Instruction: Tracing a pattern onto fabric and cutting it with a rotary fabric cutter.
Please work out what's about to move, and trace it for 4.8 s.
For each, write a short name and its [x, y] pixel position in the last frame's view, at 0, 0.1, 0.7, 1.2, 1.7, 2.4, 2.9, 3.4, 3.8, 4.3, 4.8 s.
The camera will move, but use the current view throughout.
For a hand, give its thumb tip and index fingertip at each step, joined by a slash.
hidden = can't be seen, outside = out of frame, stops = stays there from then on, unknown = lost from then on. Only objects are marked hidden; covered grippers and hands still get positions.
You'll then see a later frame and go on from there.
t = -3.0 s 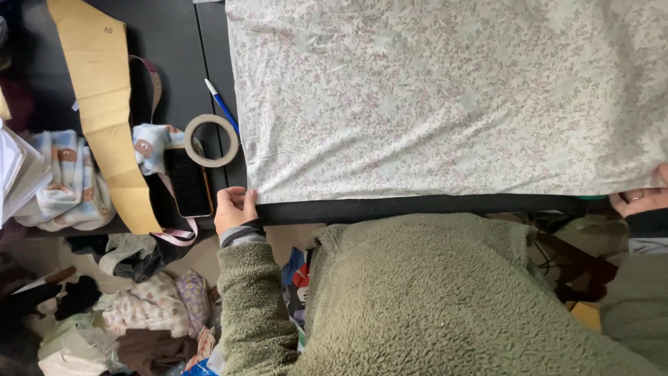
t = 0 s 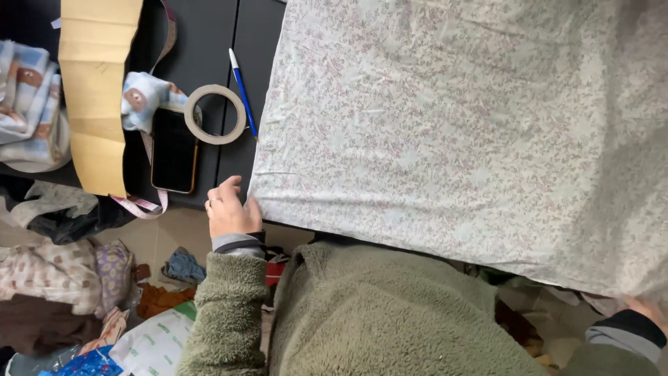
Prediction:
white floral fabric: [459, 125] [445, 121] [301, 81] stops
tan paper sleeve pattern: [96, 78] [96, 78] [96, 78] [96, 78] [82, 46] [69, 30] [85, 36] [13, 63] [221, 28] [376, 165] [427, 72]
blue pen with white cap: [243, 92] [243, 92] [243, 92] [243, 92] [250, 101] [273, 119] [303, 162] [328, 161] [377, 169] [389, 187] [495, 207]
left hand: [259, 195]/[245, 183] [282, 179]/[273, 156] [354, 96]/[350, 54] [281, 234]/[237, 222] [131, 147]/[91, 117] [85, 131]/[85, 132] [101, 140]/[92, 134] [9, 112]/[11, 107] [262, 161]/[265, 156] [310, 192]/[311, 188] [316, 141]/[319, 137]

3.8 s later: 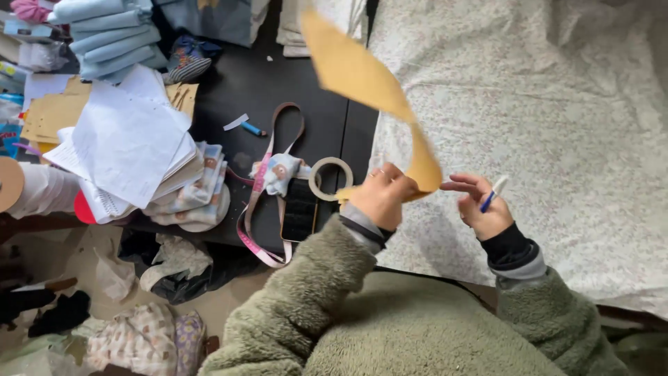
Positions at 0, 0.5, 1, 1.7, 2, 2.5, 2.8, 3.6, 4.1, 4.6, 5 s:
tan paper sleeve pattern: [391, 104] [479, 199] [543, 112] [491, 205] [488, 208] [485, 205] [486, 204] [484, 195] stops
blue pen with white cap: [492, 196] [492, 218] [603, 228] [603, 262] [591, 263] [585, 257] [584, 257] [517, 171] [418, 148] [525, 159] [610, 165]
left hand: [409, 192]/[412, 188] [423, 226]/[421, 224] [451, 173]/[454, 170] [423, 246]/[424, 244] [422, 246]/[423, 243] [420, 245]/[427, 240] [461, 254]/[466, 242] [430, 201]/[417, 159] [430, 201]/[417, 154] [436, 200]/[419, 156] [447, 196]/[460, 174]
right hand: [463, 195]/[456, 186] [464, 237]/[475, 219] [580, 219]/[554, 225] [569, 264]/[591, 264] [566, 268]/[593, 263] [566, 267]/[587, 262] [565, 266]/[587, 262] [503, 184]/[495, 187] [405, 148]/[404, 144] [507, 157]/[507, 155] [593, 159]/[594, 158]

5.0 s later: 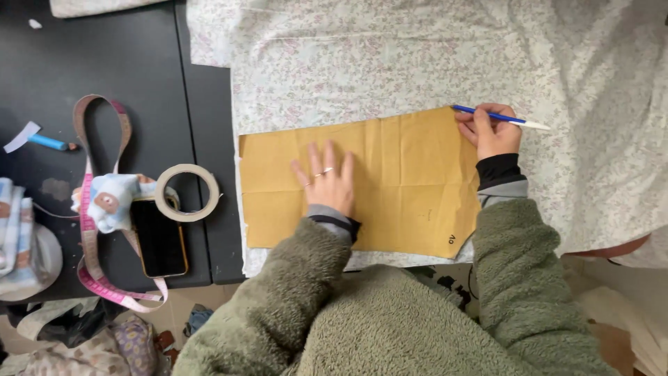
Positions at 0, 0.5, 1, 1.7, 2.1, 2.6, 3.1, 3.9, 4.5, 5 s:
tan paper sleeve pattern: [371, 184] [371, 184] [371, 184] [371, 184] [371, 184] [371, 184] [371, 184] [374, 191] [439, 255] [495, 363]
blue pen with white cap: [499, 117] [504, 150] [516, 193] [472, 289] [455, 261] [261, 265] [440, 260] [495, 145] stops
left hand: [337, 180]/[345, 152] [457, 180]/[465, 141] [464, 199]/[476, 182] [444, 240]/[480, 188] [328, 221]/[330, 218] [251, 240]/[259, 232] [253, 240]/[261, 230] [251, 209]/[237, 198] [254, 245]/[247, 243] [418, 295]/[422, 285]
right hand: [483, 112]/[485, 109] [489, 143]/[488, 136] [501, 185]/[502, 177] [455, 270]/[463, 264] [436, 239]/[435, 230] [277, 250]/[271, 246] [438, 252]/[430, 246] [492, 183]/[516, 169] [549, 283]/[577, 270] outside

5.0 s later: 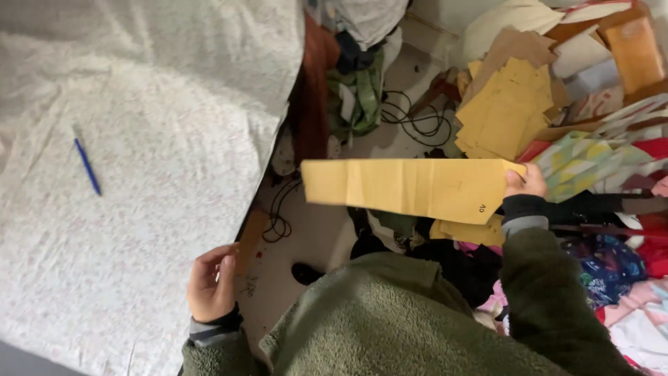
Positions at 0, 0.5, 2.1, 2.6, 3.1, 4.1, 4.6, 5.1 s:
tan paper sleeve pattern: [415, 188] [572, 69] hidden hidden hidden hidden hidden hidden
green electric rotary fabric cutter: hidden hidden hidden hidden [357, 164] [288, 226] [279, 222] [260, 210]
left hand: [224, 260]/[222, 251] [340, 199]/[333, 186] [257, 113]/[251, 91] [252, 111]/[241, 81] [305, 199]/[306, 189] [235, 219]/[233, 211] [237, 217]/[236, 213] [238, 218]/[239, 210]
right hand: [510, 170]/[515, 165] [549, 164]/[559, 164] [268, 88]/[262, 71] [261, 93]/[253, 75] [350, 172]/[347, 159] [284, 244]/[288, 228] [271, 238]/[280, 228] [247, 218]/[260, 212]

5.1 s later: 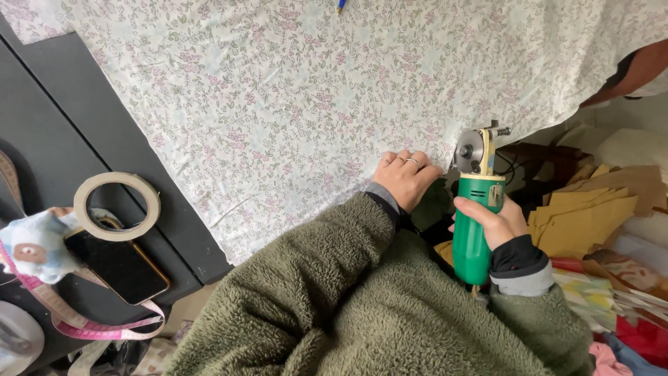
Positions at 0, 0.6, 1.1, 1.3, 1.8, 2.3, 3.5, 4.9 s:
blue pen with white cap: [342, 4] [342, 4] [342, 4] [342, 4] outside outside outside outside
green electric rotary fabric cutter: [478, 204] [501, 154] [522, 102] [525, 79] [524, 41] [499, 8] outside outside
left hand: [428, 178]/[436, 171] [428, 177]/[435, 170] [434, 176]/[439, 171] [440, 176]/[443, 169] [364, 1]/outside outside [414, 55]/[402, 11] [416, 55]/[400, 22]
right hand: [461, 200]/[463, 197] [483, 153]/[483, 150] [505, 110]/[501, 108] [510, 92]/[505, 83] [509, 62]/[502, 38] [488, 36]/[481, 13] outside outside

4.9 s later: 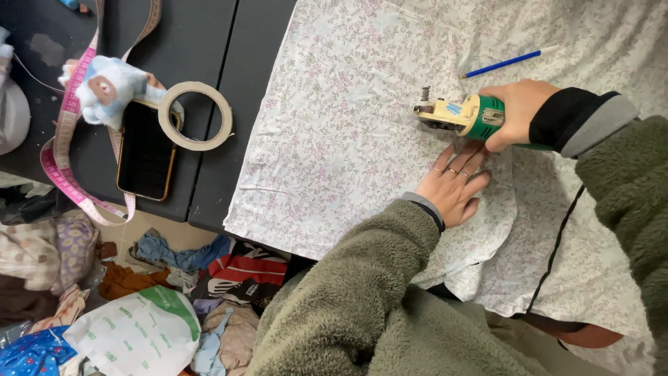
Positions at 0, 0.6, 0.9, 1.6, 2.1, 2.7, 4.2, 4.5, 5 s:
green electric rotary fabric cutter: [478, 117] [446, 109] [428, 104] [375, 84] [332, 69] [450, 232] [472, 286] [459, 276] [436, 265]
left hand: [474, 202]/[482, 176] [433, 220]/[453, 202] [339, 153]/[339, 136] [322, 144]/[317, 117] [320, 145]/[314, 117] [304, 203]/[302, 193] [398, 292]/[410, 289] [393, 295]/[401, 292] [362, 283]/[370, 279]
right hand: [493, 148]/[480, 105] [459, 145]/[449, 93] [442, 136]/[434, 88] [384, 116]/[377, 78] [343, 102]/[342, 71] [440, 259]/[443, 220] [471, 314]/[469, 272] [462, 306]/[458, 258] [440, 295]/[435, 251]

